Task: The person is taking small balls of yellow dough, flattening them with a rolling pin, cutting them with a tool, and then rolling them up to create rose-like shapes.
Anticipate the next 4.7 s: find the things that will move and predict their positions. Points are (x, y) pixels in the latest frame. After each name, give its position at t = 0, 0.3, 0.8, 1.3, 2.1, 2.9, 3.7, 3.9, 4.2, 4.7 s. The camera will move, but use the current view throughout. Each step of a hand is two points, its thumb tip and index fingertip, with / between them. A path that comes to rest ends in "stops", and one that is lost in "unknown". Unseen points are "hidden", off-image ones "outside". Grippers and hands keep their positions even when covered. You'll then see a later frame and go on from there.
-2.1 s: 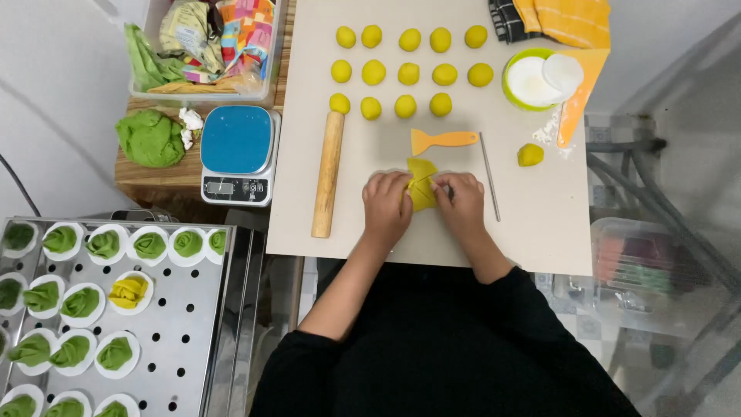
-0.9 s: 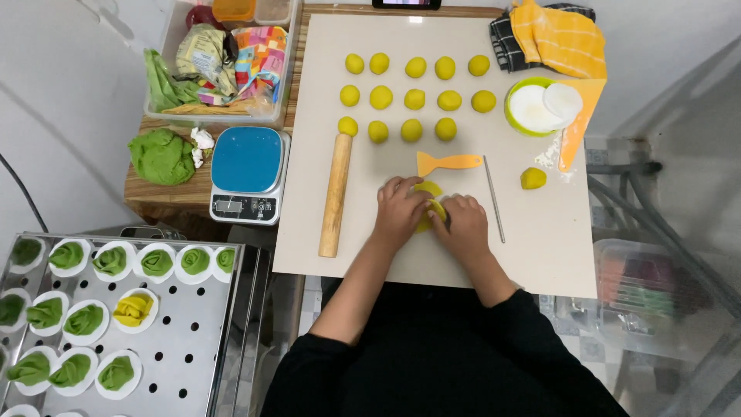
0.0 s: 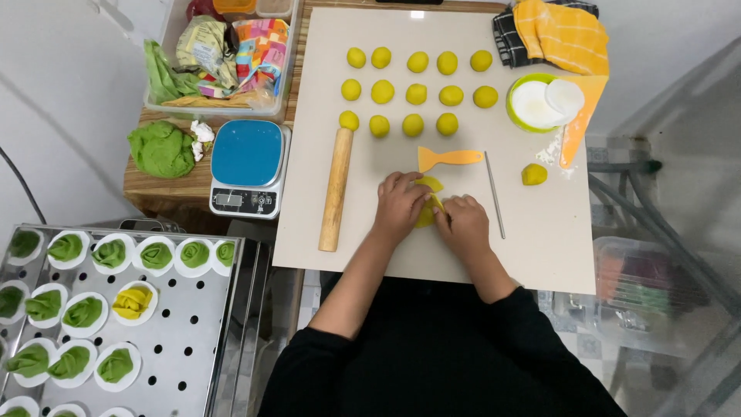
right hand: (437, 207)/(446, 220) (436, 208)/(443, 221) (442, 213)/(446, 225) (437, 211)/(445, 227) (433, 203)/(441, 217) (431, 198)/(437, 211) (431, 199)/(435, 207) (430, 198)/(435, 206) (433, 204)/(436, 203) (432, 200)/(438, 209)

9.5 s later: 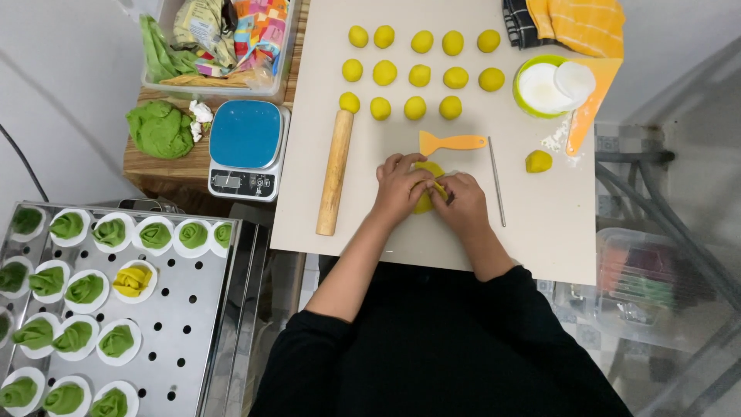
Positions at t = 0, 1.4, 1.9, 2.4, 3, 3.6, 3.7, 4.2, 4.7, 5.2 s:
right hand: (434, 187)/(438, 188) (435, 184)/(440, 189) (434, 182)/(441, 188) (435, 180)/(439, 185) (431, 179)/(437, 178) (430, 181)/(437, 173) (434, 179)/(438, 176) (435, 178)/(435, 175) (435, 182)/(436, 184) (435, 186)/(438, 191)

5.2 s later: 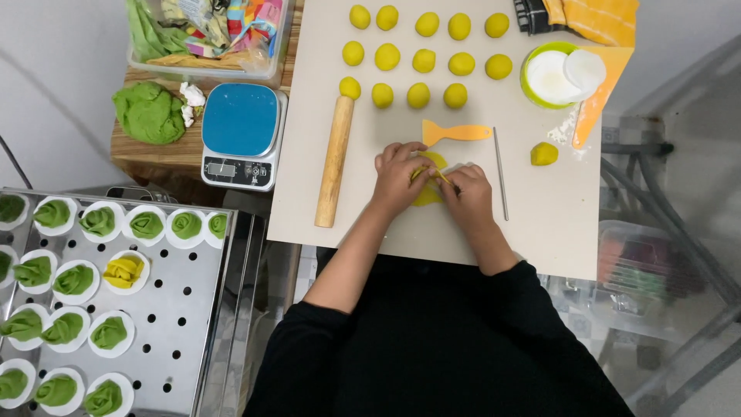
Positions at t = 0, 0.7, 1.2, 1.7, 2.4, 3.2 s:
left hand: (433, 170)/(433, 167) (429, 162)/(431, 164) (424, 147)/(429, 155) (418, 155)/(427, 147) (410, 163)/(416, 164) (412, 166)/(413, 168)
right hand: (438, 178)/(442, 183) (438, 177)/(446, 184) (437, 178)/(441, 168) (438, 168)/(442, 157) (427, 180)/(425, 173) (426, 186)/(431, 186)

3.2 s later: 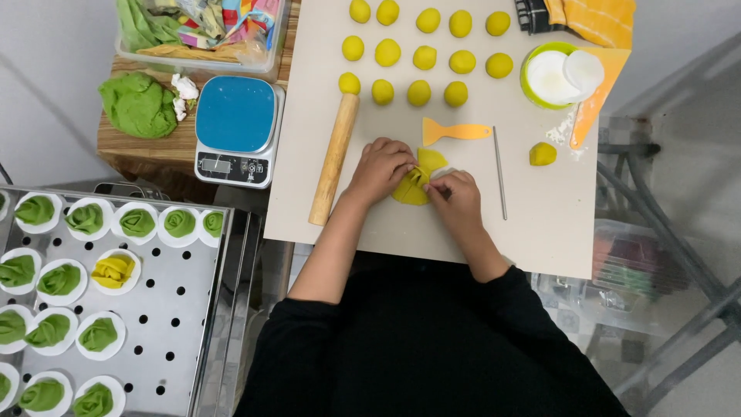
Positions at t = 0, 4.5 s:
left hand: (413, 165)/(413, 167) (398, 181)/(400, 153)
right hand: (427, 185)/(431, 185) outside

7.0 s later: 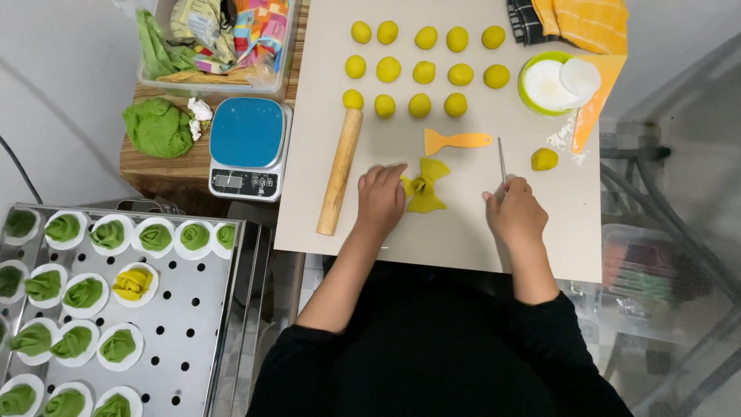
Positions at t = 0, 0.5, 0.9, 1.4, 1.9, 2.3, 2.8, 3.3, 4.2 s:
thin metal rod: (504, 180) (506, 186) (448, 190) (442, 192) (412, 173) (402, 168) (402, 171) (405, 180) (401, 180)
left hand: (400, 183)/(404, 167) (396, 181)/(401, 165) (380, 173)/(384, 160) (407, 190)/(413, 182) (393, 205)/(394, 202) (390, 204)/(388, 195) (392, 205)/(392, 201) (395, 206)/(394, 203) (386, 201)/(385, 208)
right hand: (491, 196)/(508, 191) (506, 203)/(511, 208) (453, 216)/(457, 219) (423, 207)/(421, 210) (418, 159)/(423, 140) (411, 137)/(409, 130) (411, 145)/(412, 140) (414, 166)/(412, 172) (407, 167)/(411, 167)

